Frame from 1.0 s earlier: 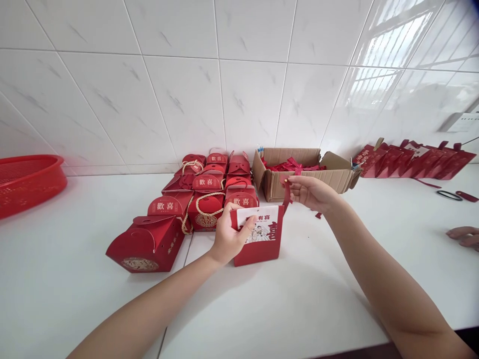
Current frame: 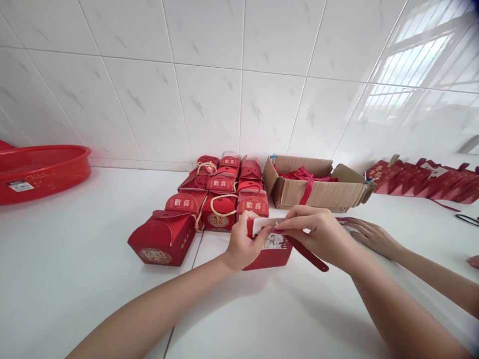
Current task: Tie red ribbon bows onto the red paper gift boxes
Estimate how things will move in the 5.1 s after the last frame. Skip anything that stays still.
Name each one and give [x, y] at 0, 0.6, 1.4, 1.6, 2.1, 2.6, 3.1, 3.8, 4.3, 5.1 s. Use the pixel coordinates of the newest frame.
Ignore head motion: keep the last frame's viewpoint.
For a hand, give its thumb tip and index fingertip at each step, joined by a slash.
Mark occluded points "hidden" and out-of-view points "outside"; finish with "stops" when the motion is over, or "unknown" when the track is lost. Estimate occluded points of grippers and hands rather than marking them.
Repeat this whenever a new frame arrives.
red gift bag with white illustrated panel: [269, 246] [275, 251] [281, 251] [286, 253] [290, 252] [287, 253] [287, 253] [285, 254] [286, 254] [283, 249]
short dark red handle strap: [301, 249] [294, 233] [309, 241] [305, 231] [302, 226] [308, 244] [310, 251] [315, 265] [317, 266] [314, 253]
left hand: [270, 227]/[260, 225] [281, 239]/[264, 237] [279, 237]/[262, 240] [281, 242]/[268, 242] [287, 258]/[272, 254] [289, 258]/[273, 253] [290, 258]/[279, 247] [295, 266]/[291, 256] [296, 266]/[292, 256] [293, 257]/[290, 246]
right hand: [286, 226]/[274, 231] [289, 230]/[297, 235] [324, 247]/[327, 255] [327, 225]/[327, 227] [306, 215]/[295, 209] [301, 243]/[287, 239] [306, 251]/[293, 253] [306, 263]/[296, 256] [306, 271]/[299, 259] [301, 257]/[299, 253]

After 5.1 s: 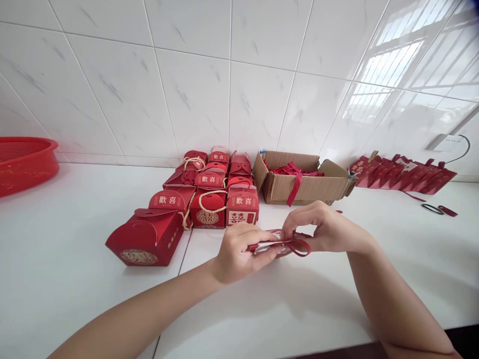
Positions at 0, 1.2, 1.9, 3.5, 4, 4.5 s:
red gift bag with white illustrated panel: [272, 244] [273, 244] [279, 252] hidden hidden hidden
short dark red handle strap: [302, 246] [291, 232] [292, 222] hidden hidden hidden
red paper gift box with gold emblem: [145, 238] [145, 238] [145, 238] [145, 238] [134, 249] [142, 265]
left hand: [282, 251]/[280, 241] [273, 231]/[273, 232] [276, 250]/[261, 221] [279, 267]/[277, 269] unknown
right hand: [290, 252]/[288, 247] [285, 235]/[285, 234] [282, 241]/[278, 231] [374, 218]/[393, 227] [150, 246]/[158, 231] [138, 265]/[149, 256]

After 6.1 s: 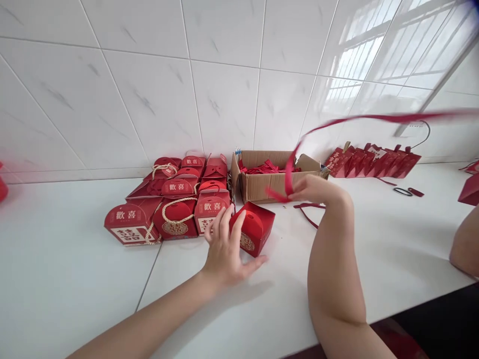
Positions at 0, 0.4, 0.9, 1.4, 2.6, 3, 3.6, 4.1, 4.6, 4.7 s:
red paper gift box with gold emblem: [253, 229] [257, 238] [222, 269] [218, 275] [215, 278] [214, 280] [212, 282] stops
long red satin ribbon: [311, 133] [312, 164] [305, 195] [255, 233] [258, 230] [254, 229] [251, 229] [257, 238] stops
left hand: [264, 253]/[246, 213] [257, 247]/[261, 212] [216, 291]/[225, 245] [216, 295]/[223, 248] [215, 290]/[225, 249] [215, 293]/[224, 250] [211, 262]/[226, 249] [222, 255]/[227, 252] stops
right hand: [289, 191]/[294, 195] [327, 157]/[330, 141] [310, 176]/[315, 185] [255, 230]/[274, 236] [256, 223]/[274, 231] [252, 222]/[271, 230] [244, 228]/[246, 242] [256, 237]/[266, 243] [254, 246]/[263, 242] [254, 246]/[265, 240]

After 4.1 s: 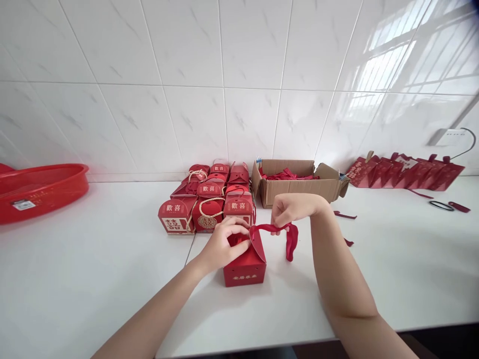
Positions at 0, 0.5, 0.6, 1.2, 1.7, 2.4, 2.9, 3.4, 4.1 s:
long red satin ribbon: [278, 229] [278, 233] [278, 233] [270, 233] [251, 196] [266, 204] [243, 238] stops
left hand: [249, 242]/[253, 240] [251, 240]/[254, 240] [251, 239]/[254, 240] [247, 235]/[247, 240] [240, 183]/[240, 186] [233, 245]/[227, 233] [210, 240]/[214, 225] [210, 240]/[213, 226] [216, 240]/[215, 237]
right hand: [278, 228]/[286, 233] [276, 235]/[284, 233] [276, 235]/[286, 231] [275, 235]/[278, 231] [257, 204]/[249, 205] [260, 186]/[265, 183] [240, 231]/[246, 224] [244, 238]/[247, 229] unknown

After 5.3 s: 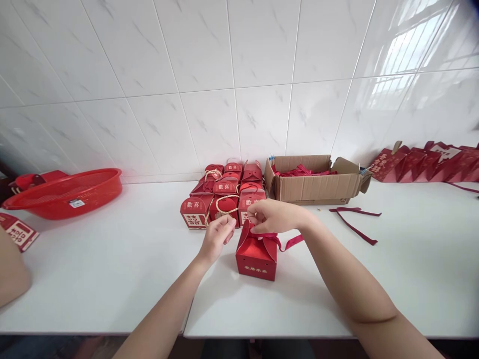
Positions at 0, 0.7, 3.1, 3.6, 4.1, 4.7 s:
long red satin ribbon: [266, 236] [242, 215] [246, 219] stops
left hand: [236, 221]/[231, 234] [222, 179]/[220, 189] [193, 168]/[172, 156] [204, 164]/[191, 149] [233, 146]/[205, 125] [229, 146]/[211, 151]
right hand: [259, 231]/[262, 224] [267, 217]/[273, 213] [303, 179]/[298, 176] [297, 173]/[289, 173] [272, 155]/[270, 152] [275, 154]/[272, 157]

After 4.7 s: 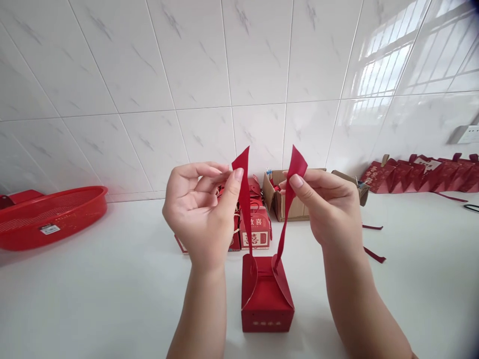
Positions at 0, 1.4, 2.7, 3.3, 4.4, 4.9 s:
long red satin ribbon: [263, 259] [271, 201] [266, 208] [269, 210] [269, 255] [269, 273]
left hand: [242, 173]/[224, 179] [278, 191]/[240, 150] [265, 207]/[270, 207] [267, 214]/[267, 208] [198, 243]/[197, 245] [184, 278]/[185, 279]
right hand: [292, 180]/[287, 182] [279, 199]/[273, 215] [278, 209]/[285, 224] [272, 207]/[283, 223] [347, 248]/[343, 261] [373, 283]/[374, 299]

